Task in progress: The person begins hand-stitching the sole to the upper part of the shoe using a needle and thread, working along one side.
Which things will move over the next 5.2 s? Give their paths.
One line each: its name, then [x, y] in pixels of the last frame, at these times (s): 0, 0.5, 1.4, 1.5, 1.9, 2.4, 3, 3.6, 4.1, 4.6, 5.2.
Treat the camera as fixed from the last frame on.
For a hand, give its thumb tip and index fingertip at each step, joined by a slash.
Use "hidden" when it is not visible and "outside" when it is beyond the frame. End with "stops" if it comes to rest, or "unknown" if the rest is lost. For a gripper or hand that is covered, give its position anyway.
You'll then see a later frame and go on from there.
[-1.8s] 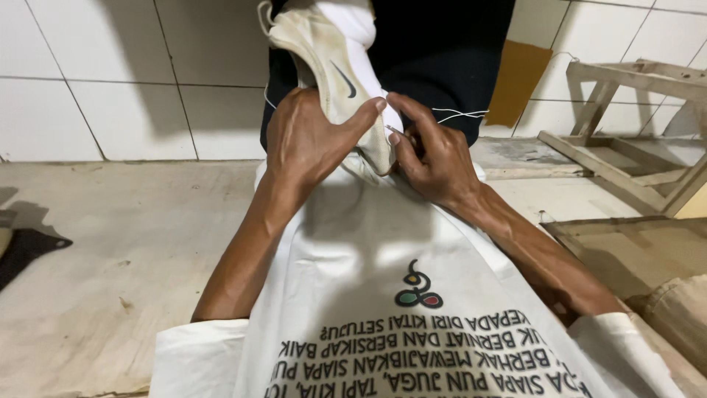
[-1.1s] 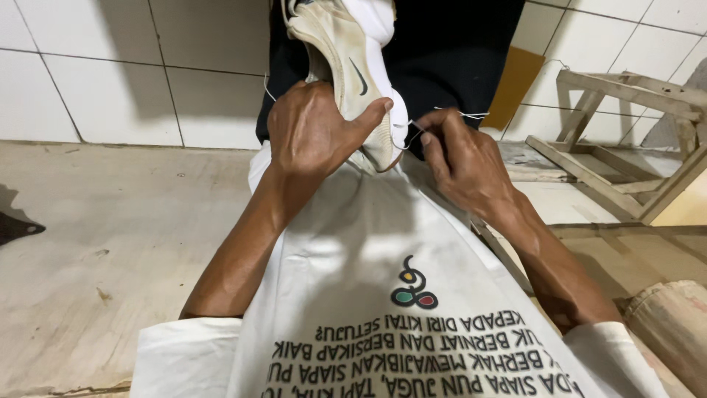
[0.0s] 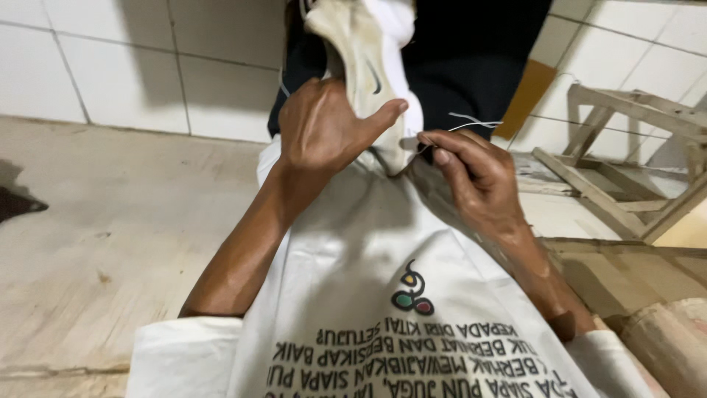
cream and white sneaker: [373, 77] [372, 71] [372, 72] [371, 71] [370, 72] [367, 76] [365, 75] [363, 80] [362, 79] [353, 78] [378, 74]
stitching awl: [429, 151] [453, 143] [442, 151] [447, 148] [454, 146] [464, 142] [476, 138] [444, 110] [442, 110] [428, 120] [452, 105]
white thread: [453, 128] [444, 126] [442, 128] [442, 128] [453, 131] [465, 124] [478, 117] [459, 75] [461, 63] [453, 78] [465, 60]
left hand: [405, 105]/[344, 114] [404, 109]/[336, 114] [406, 110]/[338, 119] [405, 110]/[337, 120] [404, 109]/[336, 117] [396, 113]/[335, 125] [333, 121]/[334, 117] [326, 113]/[322, 116] [303, 69]/[279, 71] [294, 56]/[280, 65] [348, 96]/[321, 58]
right hand: [435, 151]/[421, 139] [456, 157]/[462, 146] [427, 158]/[428, 150] [434, 153]/[435, 149] [488, 161]/[489, 154] unknown

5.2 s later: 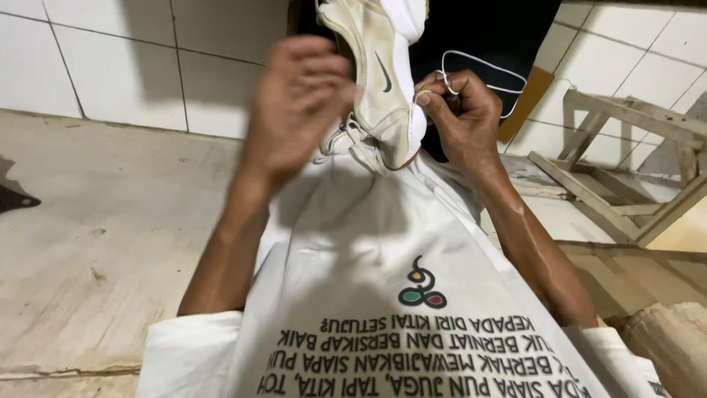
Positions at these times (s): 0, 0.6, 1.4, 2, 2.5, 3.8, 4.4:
cream and white sneaker: [380, 73] [387, 62] [392, 70] [395, 74] [396, 74] [386, 97] [393, 77]
stitching awl: [453, 105] [584, 201] [445, 127] [446, 129] [444, 127] hidden [440, 123]
white thread: [470, 59] [485, 124] [308, 73] [308, 73] [308, 73] [308, 73] [336, 103]
left hand: [351, 92]/[325, 54] [402, 123]/[365, 121] [410, 124]/[374, 143] [408, 124]/[373, 142] [405, 124]/[374, 142] [398, 134]/[364, 153] [351, 122]/[341, 108]
right hand: [423, 97]/[431, 102] [570, 206]/[615, 161] [447, 142]/[434, 124] [447, 138]/[433, 123] [451, 138]/[434, 123] [426, 150]/[432, 152] [445, 135]/[445, 117]

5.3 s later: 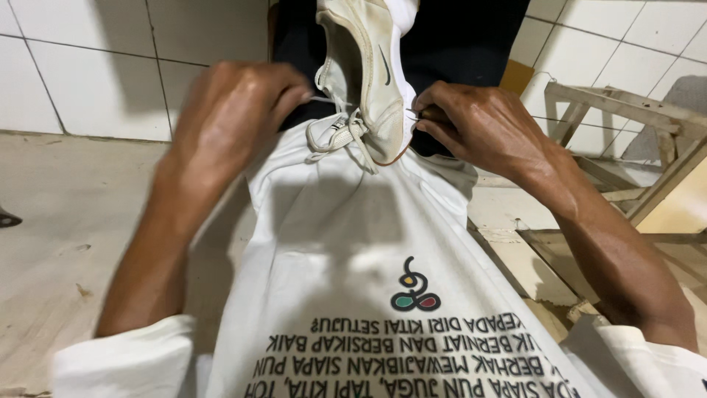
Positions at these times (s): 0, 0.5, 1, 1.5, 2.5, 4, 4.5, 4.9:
stitching awl: [426, 114] [425, 116] [423, 119] [424, 119] [409, 110] [421, 118] [418, 137] [427, 133]
white thread: [323, 99] [310, 78] [262, 96] [267, 97] [273, 89] [362, 73] [469, 124] [478, 122]
left hand: [308, 99]/[302, 102] [299, 81]/[308, 88] [338, 120]/[334, 135] [350, 127]/[347, 133] [368, 129]/[357, 133] [370, 82]/[359, 98] [396, 96]/[337, 122] [399, 95]/[343, 116]
right hand: [422, 130]/[424, 114] [416, 133]/[418, 116] [415, 136]/[416, 119] [414, 135]/[417, 118] [420, 120]/[424, 110] [414, 127]/[418, 80] [410, 138]/[404, 111] [423, 141]/[417, 124]

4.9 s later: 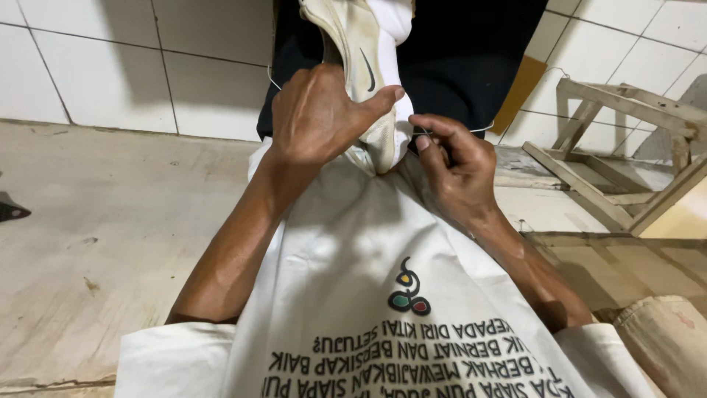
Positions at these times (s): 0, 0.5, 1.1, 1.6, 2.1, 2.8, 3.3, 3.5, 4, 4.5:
stitching awl: [426, 135] [430, 138] [429, 132] [430, 151] [444, 142] [430, 141] [428, 137] [427, 136] [610, 151] hidden
white thread: [475, 129] [419, 128] [409, 127] [441, 131] [430, 126] [407, 130] [410, 135] [409, 133] [522, 111] [529, 145]
left hand: [400, 96]/[343, 115] [396, 95]/[332, 116] [399, 95]/[336, 112] [399, 95]/[341, 107] [399, 97]/[333, 106] [400, 101]/[335, 108] [401, 97]/[331, 108] [401, 95]/[331, 104] [400, 96]/[330, 109] [392, 101]/[329, 123]
right hand: [423, 144]/[417, 126] [432, 150]/[430, 139] [423, 147]/[431, 129] [421, 151]/[409, 144] [441, 158]/[443, 122] [422, 154]/[420, 145] [422, 148]/[422, 139] [422, 148]/[421, 140] [650, 123]/[651, 129] [648, 235]/[659, 222]

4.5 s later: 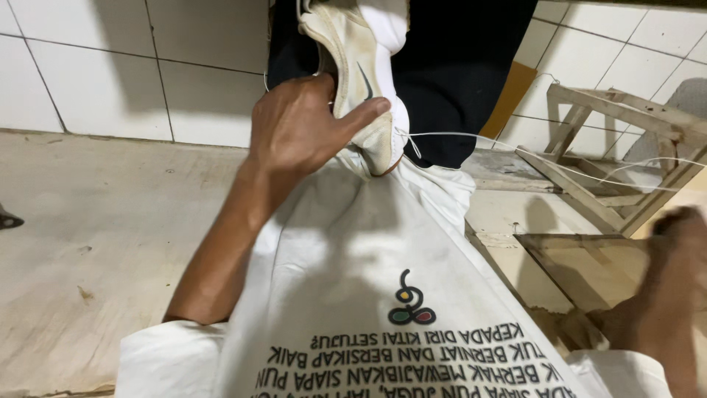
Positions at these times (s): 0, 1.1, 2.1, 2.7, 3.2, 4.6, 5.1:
cream and white sneaker: [362, 80] [364, 77] [361, 90] [379, 95] [391, 78] [381, 101] [382, 113]
stitching awl: hidden [459, 109] [427, 119] [446, 114] [489, 121] [421, 140] [425, 146]
white thread: [519, 149] [412, 129] [307, 69] [386, 94] [445, 114] [427, 122] [422, 131]
left hand: [385, 106]/[323, 127] [321, 115]/[323, 109] [285, 53]/[275, 39] [350, 103]/[332, 67] [403, 114]/[382, 105] [396, 130]/[386, 131] [399, 138]/[361, 147]
right hand: [633, 237]/[644, 224] [414, 122]/[422, 115] [385, 113]/[398, 113] [410, 111]/[420, 116] [463, 123]/[470, 111] [424, 150]/[415, 131] [422, 153]/[421, 146]

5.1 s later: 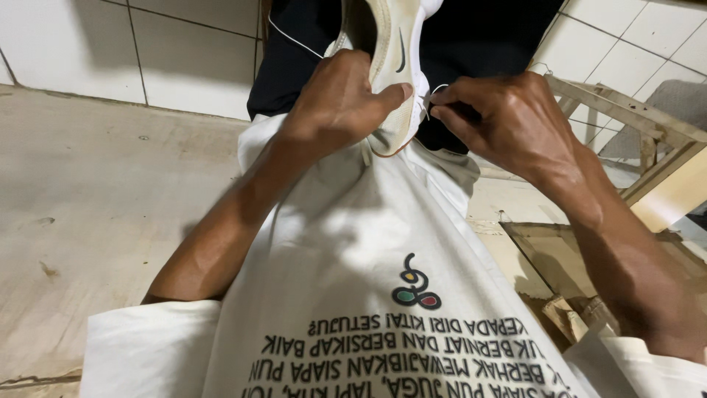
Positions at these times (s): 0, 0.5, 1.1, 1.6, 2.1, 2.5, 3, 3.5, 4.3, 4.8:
cream and white sneaker: [391, 60] [393, 64] [396, 56] [395, 57] [395, 56] [397, 55] [397, 58] [399, 48] [397, 30] [400, 5]
stitching awl: [442, 107] [444, 110] [446, 105] [445, 106] [445, 104] [443, 105] [441, 110] [435, 102] [437, 87] [449, 65]
white thread: [439, 88] [439, 88] [439, 88] [439, 88] [439, 88] [439, 88] [439, 88] [439, 88] [439, 88] [298, 46]
left hand: [410, 93]/[362, 104] [408, 96]/[363, 110] [409, 89]/[364, 102] [410, 90]/[366, 106] [410, 87]/[368, 102] [412, 88]/[362, 98] [413, 92]/[366, 106] [411, 85]/[354, 96] [403, 126]/[367, 95] [273, 65]/[275, 29]
right hand: [438, 116]/[437, 107] [434, 124]/[437, 110] [448, 117]/[443, 105] [447, 117]/[442, 104] [444, 116]/[440, 105] [447, 114]/[440, 108] [441, 123]/[436, 108] [451, 116]/[446, 112] [428, 106]/[434, 83] [447, 83]/[446, 66]

